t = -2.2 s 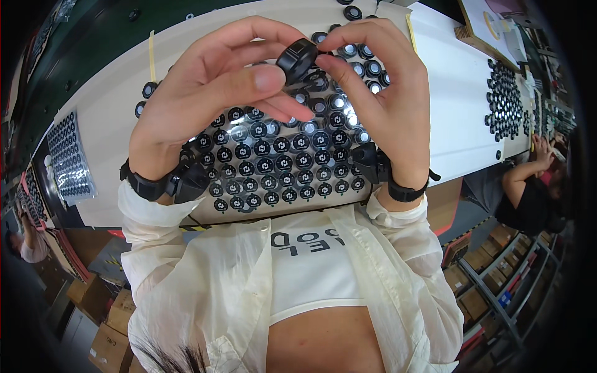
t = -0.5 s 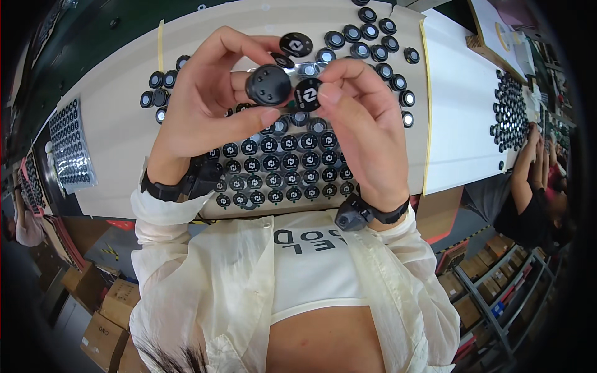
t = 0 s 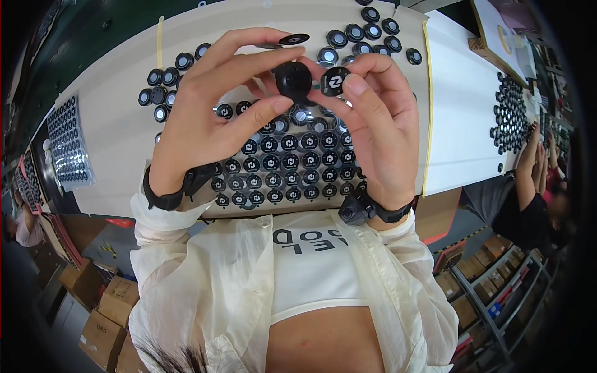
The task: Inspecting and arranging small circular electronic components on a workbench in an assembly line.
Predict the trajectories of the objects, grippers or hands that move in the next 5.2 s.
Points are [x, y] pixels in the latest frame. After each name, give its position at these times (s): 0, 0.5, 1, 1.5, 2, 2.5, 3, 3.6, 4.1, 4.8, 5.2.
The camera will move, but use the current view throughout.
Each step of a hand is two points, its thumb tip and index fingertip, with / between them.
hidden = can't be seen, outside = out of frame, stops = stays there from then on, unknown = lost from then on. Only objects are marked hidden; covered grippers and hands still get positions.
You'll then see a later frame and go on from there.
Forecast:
round black component: [293, 80] [290, 55] [283, 71] [293, 74] [289, 70] [290, 70] [291, 64] [307, 67] [316, 59] [307, 60] hidden
round black logo sticker: [335, 81] [331, 85] [317, 79] [299, 74] [309, 67] [294, 71] [294, 64] [310, 67] [317, 58] [309, 60] hidden
round black logo sticker: [294, 39] [291, 25] [286, 29] [291, 35] [286, 37] [285, 38] [294, 38] [303, 29] [312, 27] [301, 28] [316, 25]
left hand: [283, 107]/[292, 57] [283, 80]/[288, 36] [284, 95]/[281, 39] [290, 99]/[294, 45] [289, 91]/[291, 43] [286, 89]/[289, 44] [294, 80]/[297, 42] [292, 85]/[309, 42] [298, 66]/[315, 39] [288, 60]/[300, 31] outside
right hand: [350, 81]/[344, 64] [345, 90]/[343, 71] [331, 85]/[339, 58] [316, 81]/[315, 59] [323, 74]/[322, 56] [311, 77]/[310, 58] [305, 69]/[308, 56] [315, 82]/[314, 53] [316, 69]/[321, 55] [316, 75]/[318, 48] [339, 80]/[344, 43]

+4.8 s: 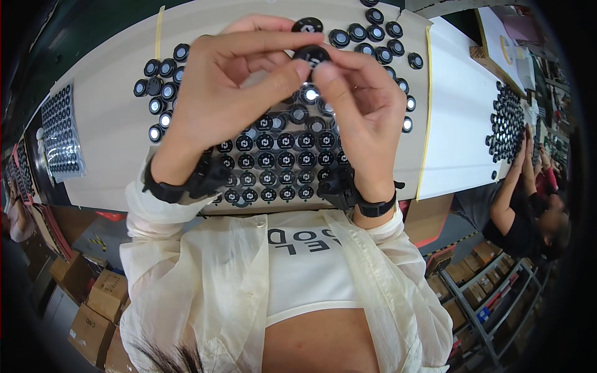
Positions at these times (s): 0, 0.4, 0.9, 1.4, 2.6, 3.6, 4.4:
round black component: [369, 2] [369, 2] outside outside [291, 81] [304, 81] [295, 82]
round black logo sticker: [307, 26] [323, 23] [344, 21] [364, 20] [297, 32] [298, 42] [282, 48]
round black logo sticker: hidden hidden hidden [347, 42] [333, 101] [326, 89] [313, 79]
left hand: [292, 58]/[305, 29] outside [360, 1]/outside outside/[329, 10] [284, 112]/[281, 52] [286, 98]/[306, 56] [293, 102]/[291, 55]
right hand: [319, 75]/[323, 48] [341, 81]/[348, 44] [358, 93]/[366, 56] [367, 66]/[383, 42] [340, 103]/[349, 90] [345, 90]/[348, 72] [319, 81]/[317, 66]

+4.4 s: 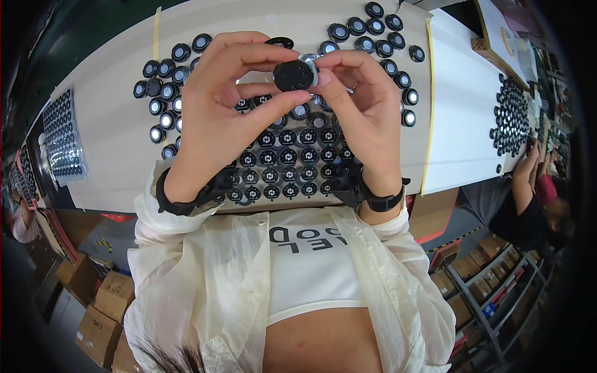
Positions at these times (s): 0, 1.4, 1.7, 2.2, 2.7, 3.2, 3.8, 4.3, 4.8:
round black component: [374, 10] [374, 10] [374, 10] [374, 10] [374, 10] [374, 10] [374, 10] [372, 9] [328, 44]
round black logo sticker: [279, 43] [275, 43] [284, 45] [288, 49] [290, 51] [288, 46] hidden hidden [351, 70]
round black logo sticker: [312, 74] [307, 81] [305, 82] [301, 83] [298, 82] [290, 75] hidden hidden hidden
left hand: [292, 98]/[287, 50] [286, 102]/[283, 53] [287, 104]/[287, 52] [285, 107]/[291, 56] [286, 106]/[293, 57] [284, 95]/[291, 49] outside [365, 7]/outside [328, 35]/[334, 49]
right hand: [318, 75]/[315, 60] [319, 84]/[323, 62] [318, 83]/[321, 66] [314, 82]/[315, 69] [311, 81]/[313, 71] [305, 73]/[311, 64] [384, 79]/[391, 74] [392, 83]/[396, 77] [369, 70]/[375, 56]

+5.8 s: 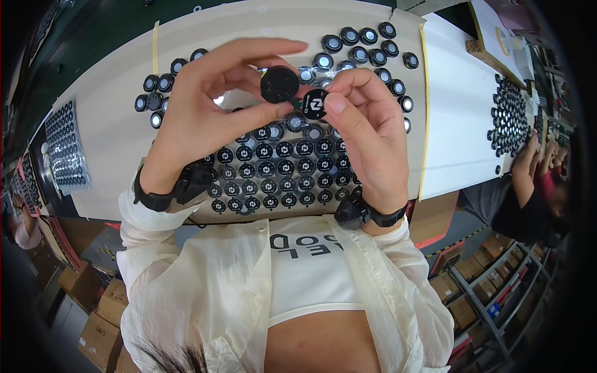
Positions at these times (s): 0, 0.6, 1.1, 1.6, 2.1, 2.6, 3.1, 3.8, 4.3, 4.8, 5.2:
round black component: [279, 84] [280, 92] [284, 97] [283, 97] [285, 85] hidden hidden hidden hidden hidden hidden
round black component: [332, 43] [332, 43] [332, 43] [332, 43] [332, 43] [332, 43] [332, 43] [332, 43] [336, 43] [319, 42] [303, 84]
round black logo sticker: [315, 104] [305, 97] [292, 96] [288, 95] [289, 83] hidden hidden hidden hidden hidden hidden
round black logo sticker: hidden hidden hidden hidden hidden hidden [342, 129] [356, 115] [370, 102] [355, 66] [323, 91]
left hand: [282, 114]/[284, 52] [276, 112]/[285, 68] [278, 119]/[277, 72] [282, 118]/[283, 72] [285, 105]/[289, 64] outside [314, 144]/[342, 97] [312, 141]/[344, 94] [330, 46]/[345, 37] [307, 54]/[328, 31] [291, 107]/[306, 60]
right hand: [325, 105]/[324, 89] [318, 99]/[320, 83] [305, 99]/[307, 83] [303, 96]/[304, 82] [305, 87]/[316, 81] [382, 115]/[384, 99] [352, 125]/[350, 112] [391, 162]/[398, 151] [375, 112]/[380, 101] [368, 70]/[367, 59] [340, 93]/[343, 79]

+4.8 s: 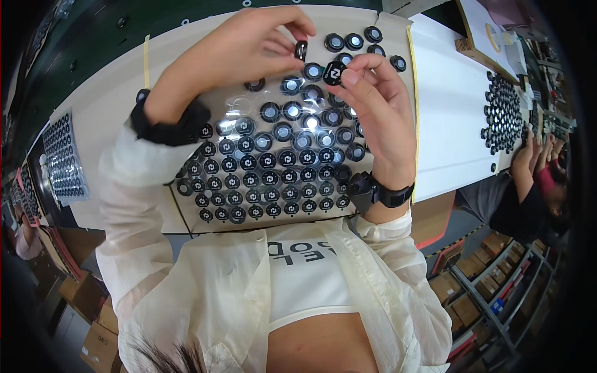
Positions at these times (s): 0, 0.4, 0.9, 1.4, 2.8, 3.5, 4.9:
round black component: [300, 51] [282, 96] [291, 103] [291, 101] hidden hidden hidden
round black component: [188, 71] [188, 71] [188, 71] [188, 71] [188, 71] [188, 71] [259, 106]
round black logo sticker: [335, 74] [301, 102] [296, 104] [295, 101] hidden hidden hidden
round black logo sticker: hidden hidden hidden hidden [327, 156] hidden [269, 111]
left hand: [289, 64]/[309, 39] [271, 119]/[284, 72] [275, 123]/[295, 76] [279, 120]/[297, 77] [293, 165]/[318, 118] [258, 92]/[270, 59] [242, 131]/[254, 82]
right hand: [348, 77]/[347, 66] [317, 103]/[320, 89] [316, 105]/[317, 92] [309, 103]/[313, 93] [332, 154]/[331, 146] [357, 175]/[366, 166] [289, 111]/[290, 97]

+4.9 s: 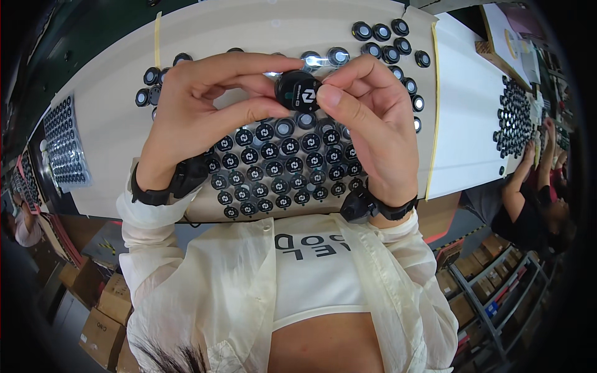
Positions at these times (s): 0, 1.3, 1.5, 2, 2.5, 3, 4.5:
round black component: [294, 90] [295, 79] [269, 23] hidden hidden hidden hidden
round black component: [152, 76] [152, 76] [152, 76] [152, 76] [169, 63] hidden [278, 121]
round black logo sticker: [307, 95] [299, 79] hidden hidden hidden hidden hidden
round black logo sticker: hidden hidden hidden hidden [331, 134] [329, 133] [291, 125]
left hand: [270, 116]/[287, 63] [285, 96]/[294, 56] [252, 44]/[261, 8] [141, 66]/[153, 40] [171, 79]/[173, 53] [290, 153]/[299, 129] [270, 145]/[277, 93]
right hand: [330, 98]/[330, 83] [312, 83]/[324, 69] [317, 70]/[319, 57] [370, 98]/[373, 81] [339, 139]/[336, 122] [336, 132]/[332, 117] [309, 129]/[306, 107]

